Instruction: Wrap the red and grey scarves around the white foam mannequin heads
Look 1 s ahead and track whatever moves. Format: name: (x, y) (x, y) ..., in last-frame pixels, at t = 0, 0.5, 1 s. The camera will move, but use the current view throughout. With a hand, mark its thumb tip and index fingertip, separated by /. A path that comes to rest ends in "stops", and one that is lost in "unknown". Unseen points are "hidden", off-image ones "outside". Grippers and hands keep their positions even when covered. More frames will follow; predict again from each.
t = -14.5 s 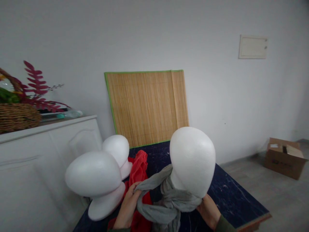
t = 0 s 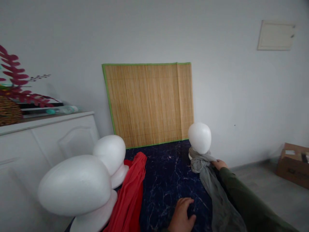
coral red scarf: (128, 190) (128, 190) (119, 194)
grey scarf: (212, 184) (219, 199) (219, 199)
left hand: (193, 220)/(194, 201) (146, 217)/(142, 203) (99, 217)/(106, 212)
right hand: (211, 155)/(212, 156) outside/(232, 228) unknown

